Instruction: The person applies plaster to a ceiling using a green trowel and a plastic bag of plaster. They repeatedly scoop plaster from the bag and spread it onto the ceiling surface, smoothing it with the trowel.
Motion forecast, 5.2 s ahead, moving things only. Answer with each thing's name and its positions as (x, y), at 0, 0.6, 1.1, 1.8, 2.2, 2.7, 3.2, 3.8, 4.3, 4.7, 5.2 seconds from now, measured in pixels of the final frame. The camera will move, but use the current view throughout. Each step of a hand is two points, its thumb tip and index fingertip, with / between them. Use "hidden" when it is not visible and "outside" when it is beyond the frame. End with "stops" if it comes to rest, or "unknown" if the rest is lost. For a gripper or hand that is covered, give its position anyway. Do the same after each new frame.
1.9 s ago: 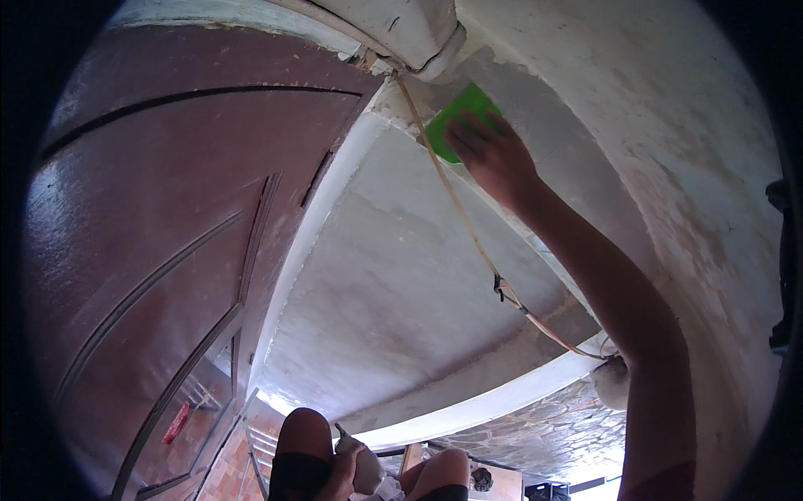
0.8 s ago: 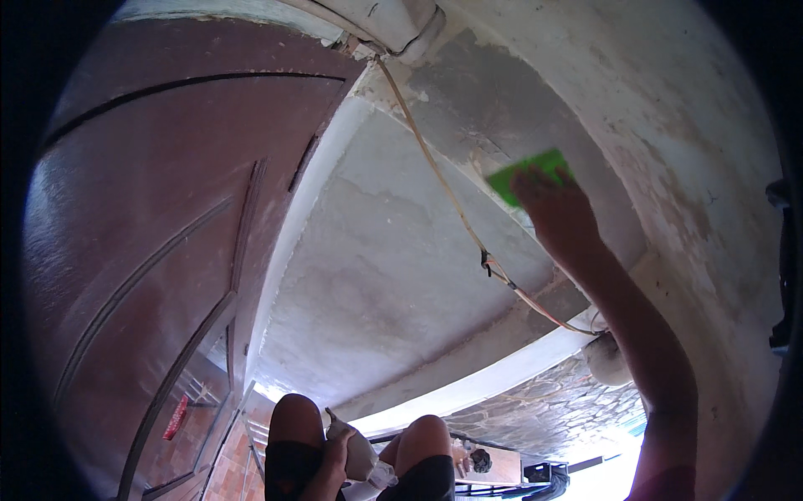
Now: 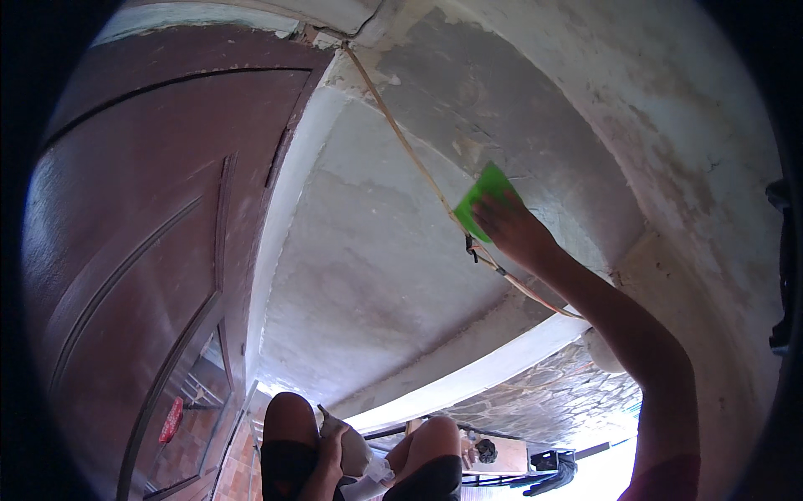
green plastic trowel: (484, 200) (452, 123) (504, 235) (534, 244) (536, 214) (467, 278) (477, 143) (519, 239) (476, 85) (468, 171) (491, 83)
right hand: (494, 232)/(479, 214) (469, 160)/(446, 136) (508, 264)/(496, 248) (562, 244)/(549, 235) (572, 218)/(551, 207) (510, 284)/(487, 264) (464, 183)/(452, 154) (515, 270)/(504, 248) (476, 121)/(456, 87) (468, 218)/(457, 188) (500, 115)/(485, 81)

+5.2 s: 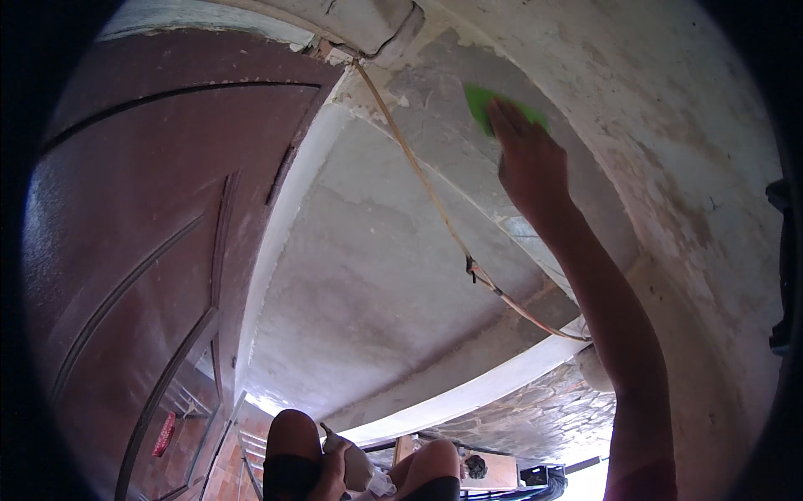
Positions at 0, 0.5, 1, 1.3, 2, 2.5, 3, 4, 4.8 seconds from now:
green plastic trowel: (502, 110) (435, 139) (442, 88) (428, 128) (426, 91) (485, 142) (429, 119) (429, 135) (422, 394)
right hand: (508, 144)/(496, 108) (431, 182)/(415, 156) (437, 119)/(425, 89) (421, 165)/(413, 138) (423, 126)/(409, 100) (488, 174)/(475, 144) (430, 162)/(418, 138) (441, 176)/(419, 153) (436, 409)/(426, 401)

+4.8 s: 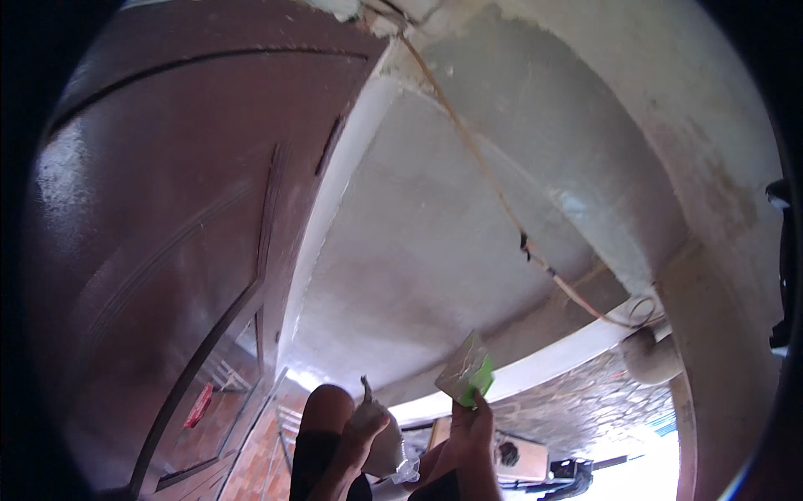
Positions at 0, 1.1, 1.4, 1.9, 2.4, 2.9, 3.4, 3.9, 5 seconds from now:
green plastic trowel: (467, 371) (466, 397) (462, 402) (458, 402) (457, 405) (456, 398) (450, 378) (422, 420) (452, 487)
plastic bag of plaster: (380, 441) (442, 445) (435, 443) (429, 440) (427, 439) (428, 443) (396, 412) (354, 468) outside
left hand: (383, 416)/(380, 410) (409, 132)/(398, 85) (418, 134)/(429, 81) (426, 124)/(448, 73) (410, 135)/(425, 93) (363, 316)/(364, 286) (432, 443)/(367, 401) (389, 489)/(355, 451) outside
right hand: (480, 387)/(470, 378) (457, 431)/(443, 418) (458, 431)/(440, 413) (451, 418)/(432, 404) (448, 417)/(429, 405) (455, 424)/(435, 410) (445, 405)/(425, 397) (440, 443)/(422, 436) (478, 482)/(459, 467)

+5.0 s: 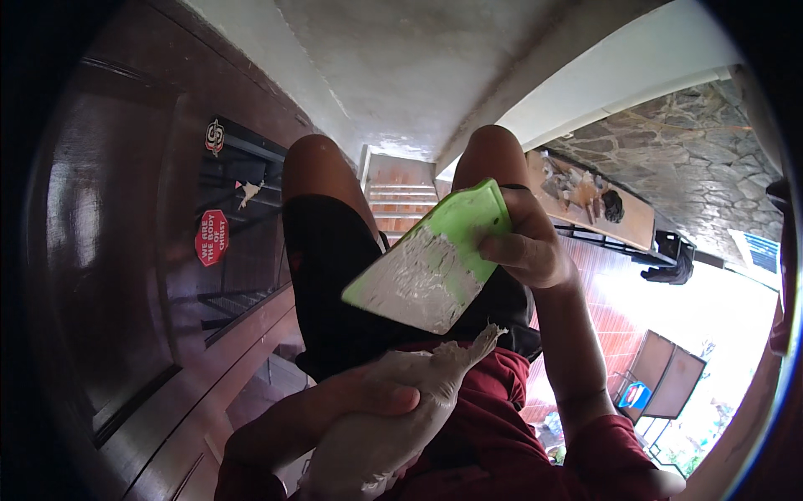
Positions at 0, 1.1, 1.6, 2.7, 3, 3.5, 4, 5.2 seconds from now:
green plastic trowel: (430, 259) (449, 283) (468, 269) hidden hidden hidden hidden hidden
plastic bag of plaster: (389, 420) (374, 421) (359, 411) (406, 172) (403, 165) (398, 163) (400, 164) hidden
left hand: (407, 392)/(430, 430) (383, 366)/(399, 443) (367, 359)/(390, 420) (371, 138)/(398, 138) (370, 134)/(396, 132) (367, 130)/(392, 133) (371, 131)/(405, 135) unknown
right hand: (484, 251)/(446, 216) (483, 262)/(439, 235) (496, 245)/(445, 226) unknown

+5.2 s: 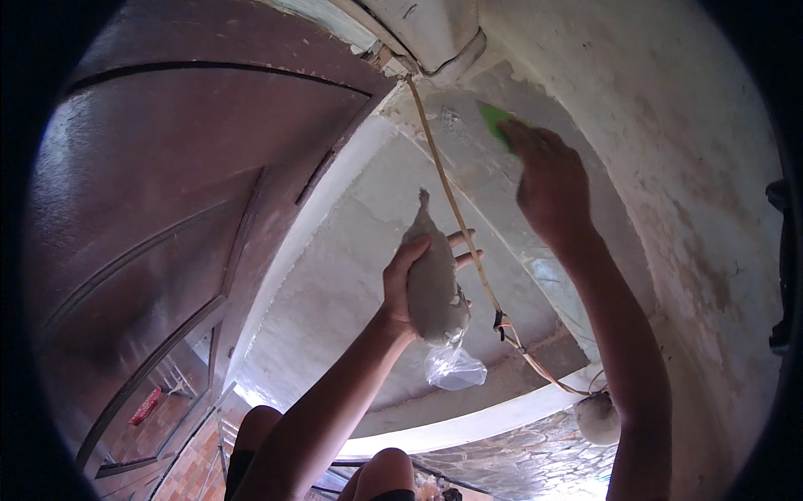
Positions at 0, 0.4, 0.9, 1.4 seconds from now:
green plastic trowel: (497, 123) (473, 126) (493, 153) (461, 157)
plastic bag of plaster: (434, 286) (434, 304) (423, 305) (420, 309)
tan electrical cable: (483, 278) (504, 285) stops
left hand: (423, 234)/(452, 224) (418, 251)/(471, 252) (395, 248)/(448, 274) (395, 254)/(445, 279)
right hand: (525, 159)/(512, 125) (458, 163)/(447, 132) (491, 192)/(473, 160) (448, 196)/(438, 161)

